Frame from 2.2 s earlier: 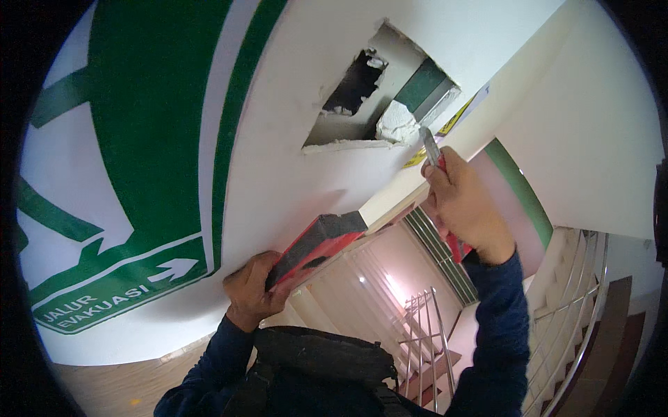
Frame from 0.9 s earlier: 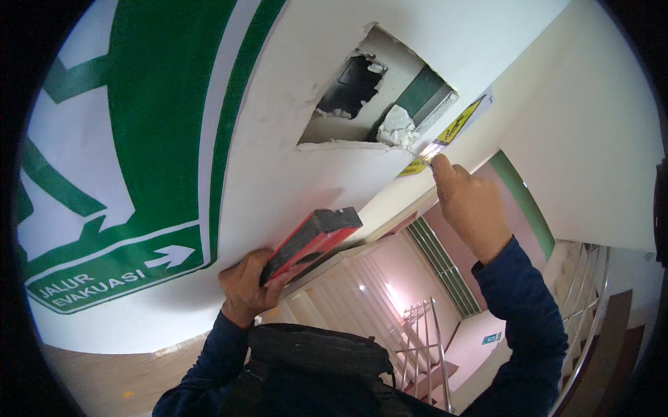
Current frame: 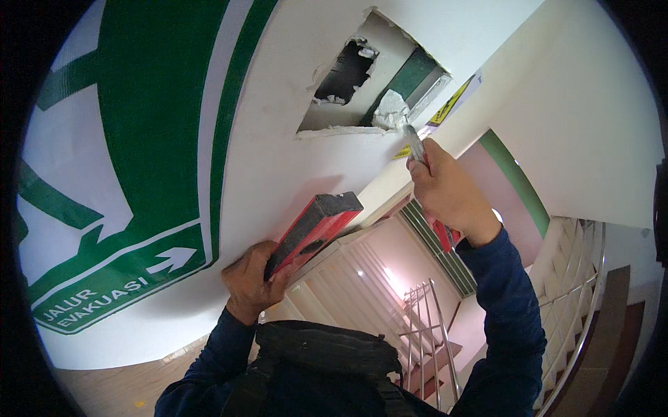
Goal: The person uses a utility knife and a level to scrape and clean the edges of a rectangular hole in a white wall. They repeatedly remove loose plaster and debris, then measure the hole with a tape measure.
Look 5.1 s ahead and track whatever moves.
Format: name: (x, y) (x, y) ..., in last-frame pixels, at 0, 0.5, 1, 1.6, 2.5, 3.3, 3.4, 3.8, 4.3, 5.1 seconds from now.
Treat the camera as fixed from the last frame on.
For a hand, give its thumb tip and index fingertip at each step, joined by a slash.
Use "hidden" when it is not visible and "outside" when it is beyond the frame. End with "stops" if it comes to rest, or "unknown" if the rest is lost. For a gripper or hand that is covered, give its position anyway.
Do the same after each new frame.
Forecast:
red spirit level: (306, 240) (304, 235) (296, 238) (293, 238) (383, 268) (356, 260) (355, 260) (348, 259) (353, 265) (358, 253)
red utility knife: (426, 179) (435, 180) (403, 145) (410, 144) (396, 288) (378, 253) (376, 252) (369, 251) (375, 256) (395, 251)
white plaster chunk: (390, 111) (390, 111) (390, 111) (390, 111) (388, 102) (355, 92) (347, 87) hidden hidden hidden
left hand: (293, 264)/(273, 243) (292, 256)/(272, 241) (288, 255)/(270, 242) (286, 255)/(270, 240) (407, 122)/(400, 94) (376, 113)/(356, 99) (369, 104)/(355, 90) (314, 71)/(314, 64) (398, 129)/(393, 116) (351, 281)/(337, 254)
right hand: (413, 162)/(421, 163) (413, 160)/(417, 152) (414, 158)/(415, 145) (419, 154)/(417, 144) (391, 265)/(392, 265) (358, 262)/(361, 260) (356, 262)/(359, 260) (350, 262)/(352, 258) (356, 267)/(358, 266) (379, 258)/(370, 238)

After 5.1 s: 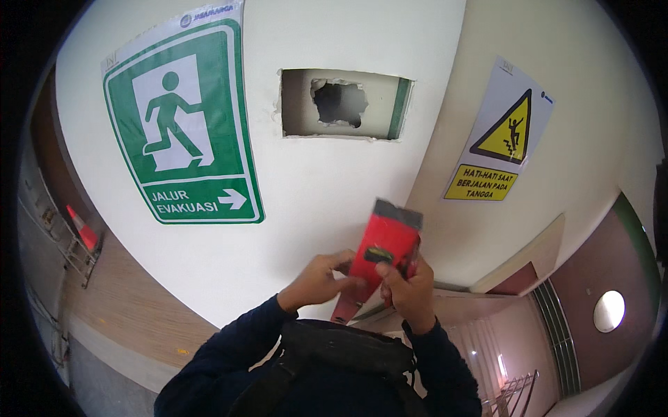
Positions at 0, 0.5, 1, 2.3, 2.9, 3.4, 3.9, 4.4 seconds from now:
red spirit level: (376, 259) (314, 230) (321, 233) (324, 237) (324, 237) (333, 234) (328, 234) (325, 232)
red utility knife: (411, 266) (367, 162) (395, 157) (420, 157) (427, 162) (438, 189) (429, 95) (409, 150)
left hand: (364, 285)/(365, 260) (310, 248)/(306, 235) (315, 251)/(309, 235) (315, 258)/(308, 238) (315, 256)/(309, 236) (317, 257)/(312, 238) (317, 253)/(311, 234) (316, 251)/(310, 236)
right hand: (385, 263)/(389, 247) (376, 167)/(384, 163) (402, 166)/(413, 163) (423, 162)/(435, 160) (421, 167)/(433, 167) (418, 172)/(430, 186) (443, 106)/(449, 102) (420, 153)/(428, 155)

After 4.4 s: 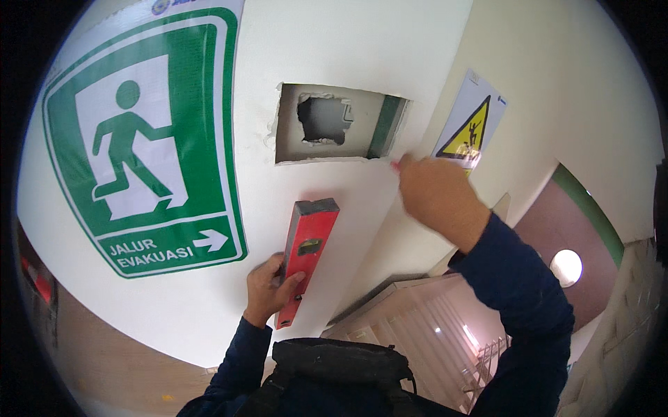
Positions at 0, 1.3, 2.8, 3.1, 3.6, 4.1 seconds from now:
red spirit level: (307, 253) (303, 320) (289, 325) (275, 324) (266, 340) (250, 357)
red utility knife: (398, 166) (297, 288) (283, 299) (285, 304) (269, 319) (255, 334)
blue tape measure: hidden hidden hidden hidden (309, 322) (295, 338)
left hand: (302, 274)/(292, 260) (296, 307)/(309, 310) (294, 313)/(297, 324) (296, 314)/(303, 323) (287, 327)/(296, 318) (272, 343)/(280, 340)
right hand: (410, 168)/(416, 169) (312, 303)/(300, 300) (388, 367)/(391, 363) (392, 368)/(397, 359) (307, 340)/(299, 296) (301, 353)/(279, 327)

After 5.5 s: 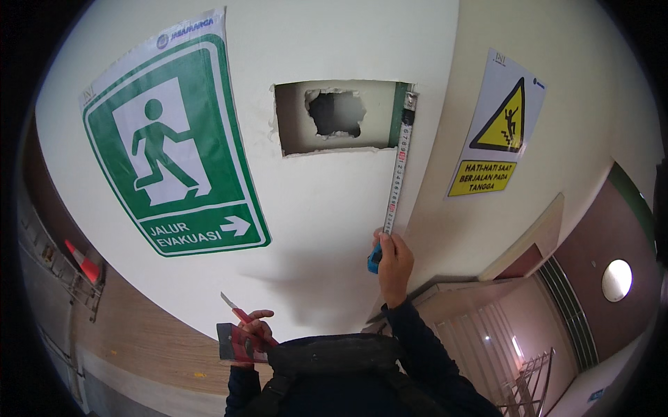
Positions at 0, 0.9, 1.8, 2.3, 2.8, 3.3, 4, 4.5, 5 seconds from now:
red spirit level: (239, 343) (242, 345) (226, 343) (232, 344) (242, 345) (240, 356) (237, 354) (242, 346) (243, 345)
red utility knife: (245, 318) (247, 318) (236, 315) (239, 315) (242, 317) (231, 332) (228, 329) (233, 321) (234, 322)
blue tape measure: (376, 259) (375, 251) (367, 250) (370, 250) (326, 280) (308, 264) (305, 263) stops
left hand: (258, 319)/(269, 313) (261, 319)/(273, 313) (247, 317)/(260, 309) (254, 319)/(266, 311) (256, 319)/(268, 313) (246, 331)/(255, 324) (242, 330)/(252, 322) (249, 322)/(259, 316) (249, 323)/(259, 316)
right hand: (386, 235)/(376, 236) (385, 226)/(376, 228) (377, 225)/(371, 226) (379, 226)/(373, 228) (326, 257)/(319, 262) (310, 238)/(302, 243) (307, 236)/(299, 240) stops

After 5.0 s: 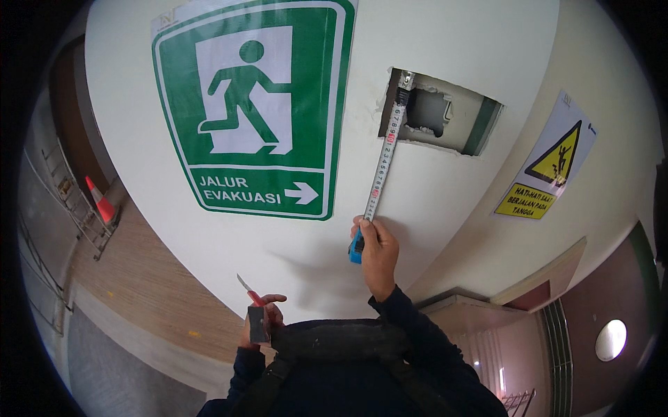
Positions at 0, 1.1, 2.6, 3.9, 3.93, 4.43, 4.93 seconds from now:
red spirit level: (259, 324) (256, 327) (431, 266) (317, 268) stops
red utility knife: (256, 298) (253, 299) (404, 225) (421, 178) (421, 179) (420, 177) (399, 182)
blue tape measure: (357, 247) (357, 250) hidden (449, 244) (449, 245) (448, 244) (425, 250)
left hand: (273, 303)/(282, 299) (272, 305)/(281, 301) (416, 229)/(425, 249) (311, 241)/(326, 252) (311, 243)/(326, 252) (310, 246)/(326, 252) (305, 240)/(324, 250)
right hand: (365, 222)/(356, 224) (364, 224)/(355, 225) (413, 293)/(411, 276) (425, 172)/(414, 159) (425, 172)/(414, 161) (426, 170)/(412, 159) (401, 186)/(400, 157)

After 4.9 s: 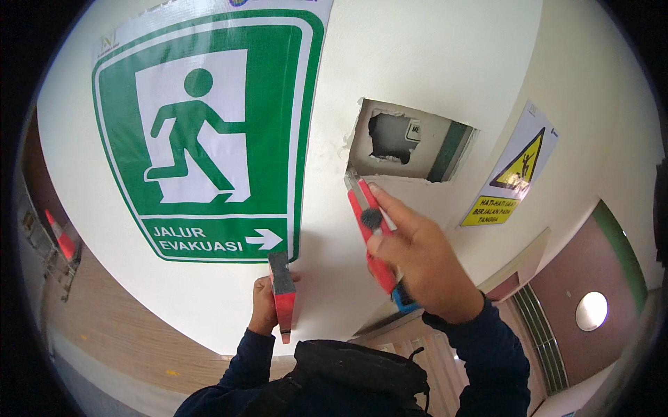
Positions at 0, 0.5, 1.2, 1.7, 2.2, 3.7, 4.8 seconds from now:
red spirit level: (283, 295) (281, 293) (272, 290) (271, 291) (275, 290) (269, 290) (273, 321)
red utility knife: (373, 227) (370, 227) (477, 170) (464, 171) (461, 166) (467, 215) (307, 310)
blue tape measure: (405, 298) (437, 274) (476, 239) (467, 244) (471, 239) (494, 269) (374, 346)
left hand: (272, 270)/(292, 277) (272, 270)/(290, 277) (275, 270)/(287, 272) (273, 272)/(283, 271) (271, 269)/(288, 272) (267, 267)/(273, 271) (301, 300)/(309, 303)
right hand: (378, 238)/(371, 194) (377, 246)/(379, 177) (495, 170)/(459, 147) (488, 171)/(449, 144) (481, 157)/(439, 139) (475, 224)/(463, 197) (365, 325)/(350, 318)

